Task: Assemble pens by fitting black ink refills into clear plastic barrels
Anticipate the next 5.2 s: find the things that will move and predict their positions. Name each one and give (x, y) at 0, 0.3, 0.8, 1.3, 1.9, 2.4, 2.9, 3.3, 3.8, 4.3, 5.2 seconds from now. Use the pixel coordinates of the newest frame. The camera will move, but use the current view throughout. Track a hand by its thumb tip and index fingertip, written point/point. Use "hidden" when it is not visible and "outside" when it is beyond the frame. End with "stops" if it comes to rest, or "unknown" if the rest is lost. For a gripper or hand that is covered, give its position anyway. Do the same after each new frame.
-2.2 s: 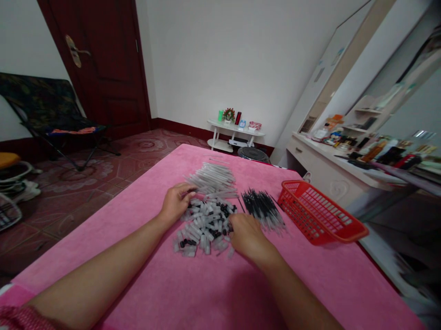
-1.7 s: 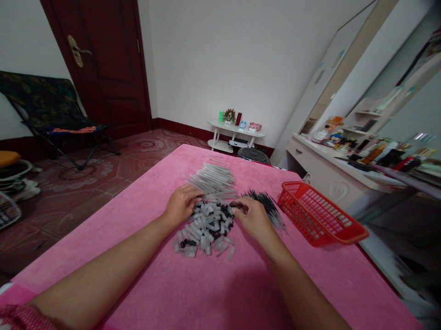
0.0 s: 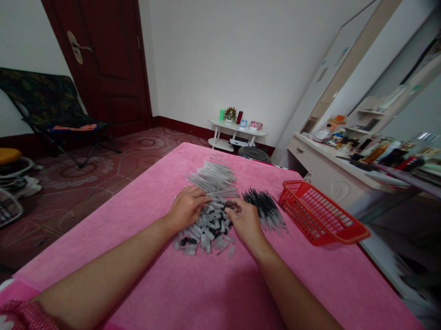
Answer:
clear pen barrel: (201, 198) (206, 199) (206, 199) (206, 199) (206, 199) (203, 195) (184, 182) (187, 182) (191, 184) (196, 188) (198, 190)
clear pen cap: hidden hidden hidden hidden hidden hidden hidden hidden (241, 208) (230, 201) (228, 200)
left hand: (205, 203)/(213, 201) (206, 204)/(215, 202) (206, 203)/(215, 202) (207, 203)/(214, 201) (208, 203)/(214, 201) (203, 197)/(208, 194) (195, 185)/(190, 183) (197, 187)/(193, 183) (201, 189)/(195, 186) (205, 191)/(200, 187) (206, 190)/(200, 189)
right hand: (227, 209)/(224, 206) (230, 202)/(229, 215) (227, 206)/(228, 211) (226, 206)/(228, 211) (225, 207)/(227, 212) (234, 199)/(233, 215) (237, 213)/(235, 208) (238, 216)/(237, 212) (239, 214)/(240, 213) (231, 201)/(235, 201) (229, 199)/(233, 200)

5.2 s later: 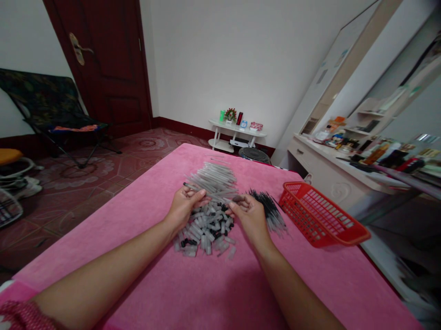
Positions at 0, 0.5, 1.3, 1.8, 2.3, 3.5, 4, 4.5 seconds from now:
clear pen barrel: (198, 192) (203, 196) (208, 198) (266, 179) (297, 190) hidden hidden hidden
clear pen barrel: hidden hidden hidden hidden hidden (191, 184) (201, 192) (207, 196)
black ink refill: hidden hidden hidden hidden hidden (265, 213) (240, 205) (234, 207)
left hand: (206, 191)/(200, 191) (212, 196)/(206, 196) (214, 202)/(206, 197) (202, 193)/(203, 191) (193, 194)/(202, 191) (181, 195)/(194, 183) (188, 199)/(204, 191) (191, 201)/(208, 194)
right hand: (229, 200)/(234, 202) (228, 204)/(232, 204) (226, 210)/(229, 210) (270, 189)/(269, 190) (294, 192)/(294, 189) (274, 216)/(266, 213) (249, 208)/(241, 207) (247, 210)/(239, 208)

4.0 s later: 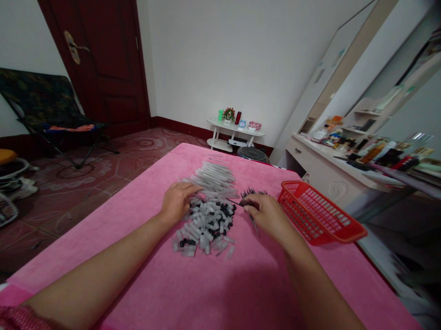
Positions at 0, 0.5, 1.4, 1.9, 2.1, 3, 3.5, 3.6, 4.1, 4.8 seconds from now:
clear pen barrel: (200, 192) (205, 196) (191, 180) (198, 193) (199, 194) (202, 196) (203, 196) (203, 197) (206, 199) (207, 199)
small black pen tip: hidden hidden hidden hidden (238, 210) (230, 203) (228, 204) (228, 204) hidden hidden
left hand: (186, 199)/(202, 190) (190, 201)/(206, 193) (190, 187)/(194, 183) (197, 197)/(204, 192) (197, 198)/(206, 193) (198, 203)/(209, 197) stops
right hand: (247, 207)/(240, 206) (245, 209)/(237, 207) (240, 210)/(232, 201) (241, 213)/(236, 204) (244, 214)/(238, 206) (230, 205)/(230, 202) (229, 207)/(226, 204) (230, 207)/(226, 204) (230, 204)/(231, 211) (229, 203)/(231, 217)

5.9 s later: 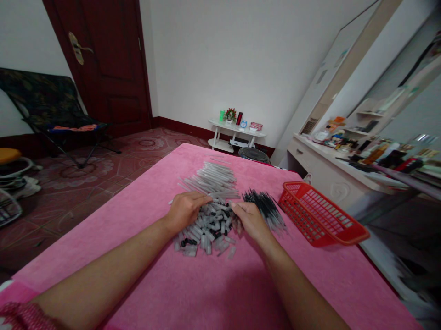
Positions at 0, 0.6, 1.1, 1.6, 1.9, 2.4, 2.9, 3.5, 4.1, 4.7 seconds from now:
clear pen barrel: (209, 200) (182, 178) (193, 189) (197, 192) (204, 196) (205, 200) (211, 203) (314, 199) hidden hidden
clear pen barrel: hidden hidden hidden hidden hidden hidden hidden hidden (188, 195) (200, 191)
clear pen cap: hidden (229, 227) (230, 201) (228, 200) (225, 203) hidden hidden hidden hidden hidden
left hand: (198, 205)/(212, 201) (195, 184)/(192, 182) (205, 192)/(200, 189) (208, 194)/(204, 192) (213, 197)/(208, 198) (217, 203)/(208, 202) (225, 211)/(218, 209) (183, 186)/(186, 184) (185, 194)/(189, 194) (196, 195)/(202, 191)
right hand: (232, 202)/(232, 219) (241, 236)/(229, 234) (229, 201)/(234, 201) (230, 201)/(235, 198) (227, 206)/(227, 202) (225, 208)/(229, 212) (224, 216)/(222, 218) (314, 199)/(317, 200) (245, 207)/(242, 207) (251, 214)/(256, 214)

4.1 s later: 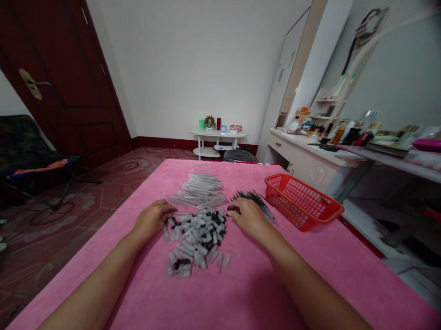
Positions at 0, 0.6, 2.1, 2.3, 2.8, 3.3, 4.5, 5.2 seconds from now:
clear pen barrel: (176, 213) (185, 207) (190, 209) (189, 208) (189, 209) (187, 204) (170, 197) (185, 207)
left hand: (171, 213)/(177, 212) (182, 211)/(188, 206) (181, 213)/(190, 208) (180, 213)/(189, 208) (180, 213)/(190, 208) (179, 210)/(188, 205) (169, 202)/(171, 198) (179, 212)/(189, 207)
right hand: (232, 211)/(229, 212) (240, 217)/(245, 215) (239, 212)/(236, 212) (241, 211)/(238, 212) (237, 211)/(235, 212) (218, 208)/(218, 196) (204, 226)/(200, 220) (232, 214)/(228, 211)

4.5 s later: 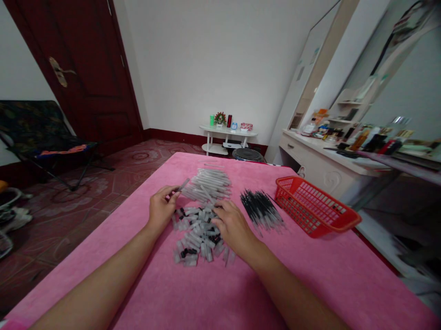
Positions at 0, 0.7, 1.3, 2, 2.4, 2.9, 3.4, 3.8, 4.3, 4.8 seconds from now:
clear pen barrel: (181, 188) (194, 199) (197, 203) (199, 206) (202, 207) (203, 207) (202, 207) (202, 208) (202, 209) (181, 188)
small black pen tip: hidden (239, 209) (224, 209) (223, 211) hidden hidden hidden hidden hidden hidden
left hand: (179, 192)/(181, 189) (189, 204)/(198, 199) (196, 208)/(206, 204) (196, 211)/(207, 207) (197, 211)/(208, 206) (199, 210)/(208, 207) (198, 210)/(208, 208) (198, 210)/(207, 208) (198, 211)/(209, 209) (191, 195)/(188, 193)
right hand: (212, 220)/(209, 213) (240, 212)/(236, 208) (225, 212)/(223, 210) (225, 213)/(224, 211) (223, 208)/(225, 212) (224, 207)/(228, 220) (223, 209)/(226, 218) (223, 209)/(227, 221) (222, 212)/(226, 222) (239, 254)/(230, 248)

